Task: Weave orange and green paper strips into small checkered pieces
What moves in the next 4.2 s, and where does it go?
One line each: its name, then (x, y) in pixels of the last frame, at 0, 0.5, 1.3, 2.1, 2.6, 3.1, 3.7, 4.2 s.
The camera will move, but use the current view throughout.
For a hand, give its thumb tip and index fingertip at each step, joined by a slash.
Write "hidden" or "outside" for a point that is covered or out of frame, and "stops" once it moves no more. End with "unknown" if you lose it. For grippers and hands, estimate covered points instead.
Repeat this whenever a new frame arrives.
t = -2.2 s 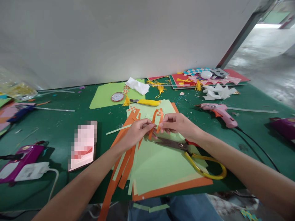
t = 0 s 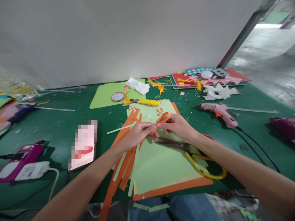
orange paper strip: (163, 118) (163, 120) (165, 118) (165, 117) (164, 115) (165, 114) stops
right hand: (157, 125)/(159, 126) (157, 125)/(161, 128) (157, 125)/(162, 129) (157, 123)/(162, 128) (156, 126)/(159, 130) (156, 130)/(162, 134) stops

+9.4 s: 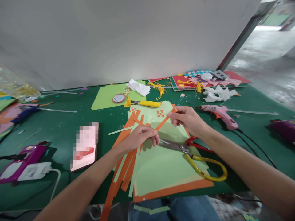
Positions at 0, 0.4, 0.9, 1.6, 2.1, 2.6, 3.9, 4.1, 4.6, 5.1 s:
orange paper strip: (165, 120) (164, 120) (164, 121) (165, 120) (164, 121) (162, 118) (160, 131) (159, 133) stops
folded orange paper strip: (140, 123) (139, 123) (139, 123) (139, 123) (139, 123) (137, 121) (150, 131) stops
left hand: (158, 132)/(159, 144) (157, 131)/(159, 143) (157, 131)/(159, 143) (157, 130)/(159, 142) (157, 130)/(159, 143) (154, 128)/(155, 140) (148, 129)/(153, 129) (148, 132)/(155, 132) (146, 125)/(152, 122) (141, 132)/(142, 131)
right hand: (168, 114)/(174, 120) (172, 110)/(178, 117) (172, 109)/(180, 117) (173, 107)/(180, 117) (172, 107)/(181, 116) (172, 105)/(177, 116) (167, 120)/(170, 124) (166, 122)/(167, 124) (166, 122)/(161, 118) (165, 123)/(160, 120)

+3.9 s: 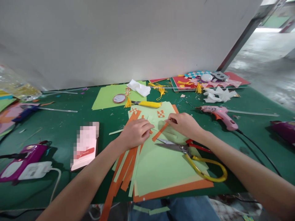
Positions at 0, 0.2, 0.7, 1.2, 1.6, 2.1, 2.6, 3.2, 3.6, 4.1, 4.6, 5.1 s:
folded orange paper strip: (150, 131) (151, 131) (149, 138) stops
orange paper strip: hidden hidden hidden hidden hidden hidden hidden hidden hidden hidden (140, 107) (154, 116)
light green paper strip: hidden hidden hidden hidden hidden hidden hidden hidden hidden (127, 157) (155, 119) (155, 126)
left hand: (148, 130)/(154, 129) (148, 132)/(156, 132) (146, 125)/(152, 123) (142, 132)/(142, 131) (140, 132)/(142, 131) (139, 133)/(143, 132) (140, 132)/(143, 131) (137, 116)/(140, 115) (139, 119)/(142, 116) (140, 120)/(141, 116) (142, 122)/(143, 122) (146, 121)/(150, 122)
right hand: (168, 120)/(171, 124) (166, 123)/(167, 125) (166, 123)/(161, 118) (165, 123)/(160, 120) (165, 123)/(160, 121) (165, 124)/(160, 122) (164, 125)/(160, 122) (150, 138)/(146, 137) (137, 148)/(141, 149) (135, 144)/(140, 146) (137, 116)/(137, 118) (157, 121)/(158, 124)

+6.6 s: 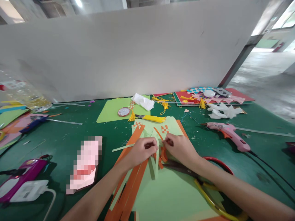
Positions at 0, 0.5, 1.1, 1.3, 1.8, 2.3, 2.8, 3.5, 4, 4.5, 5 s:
orange paper strip: (163, 143) (161, 144) (166, 127) (168, 131) (167, 135) (163, 137) (164, 136) (167, 136) (167, 137) (167, 137) (171, 136)
light green paper strip: (158, 151) (158, 150) (153, 155) (138, 173) (135, 180) stops
left hand: (157, 148)/(153, 152) (156, 147)/(155, 151) (154, 148)/(150, 153) (153, 147)/(144, 151) (159, 141)/(159, 145) (165, 145)/(165, 151) (164, 145)/(160, 154) (164, 147)/(160, 152) (164, 148)/(160, 153) (165, 148)/(160, 154) (159, 140)/(160, 140)
right hand: (165, 141)/(167, 146) (163, 137)/(168, 147) (165, 128)/(166, 136) (167, 127)/(166, 134) (164, 131)/(163, 135) (161, 135)/(160, 138) (166, 129)/(167, 134) (169, 127)/(172, 131) (169, 128)/(172, 131) (173, 124)/(172, 127) (169, 133)/(171, 141)

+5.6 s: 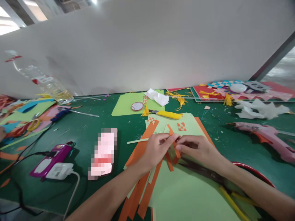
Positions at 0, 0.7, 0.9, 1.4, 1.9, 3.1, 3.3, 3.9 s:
orange paper strip: (176, 147) (175, 148) (174, 149) (174, 151) (177, 157) (175, 154) (176, 157) (177, 150)
left hand: (177, 135)/(166, 147) (175, 136)/(164, 149) (176, 136)/(164, 149) (176, 136)/(180, 146) (184, 146)/(174, 159) (179, 142)/(180, 156) (180, 144)/(182, 157) (179, 136)/(178, 140)
right hand: (175, 145)/(179, 151) (175, 143)/(181, 152) (176, 144)/(180, 152) (176, 164)/(176, 163) (178, 135)/(178, 139) (179, 138)/(179, 145) (179, 139)/(179, 146) (180, 139)/(181, 146)

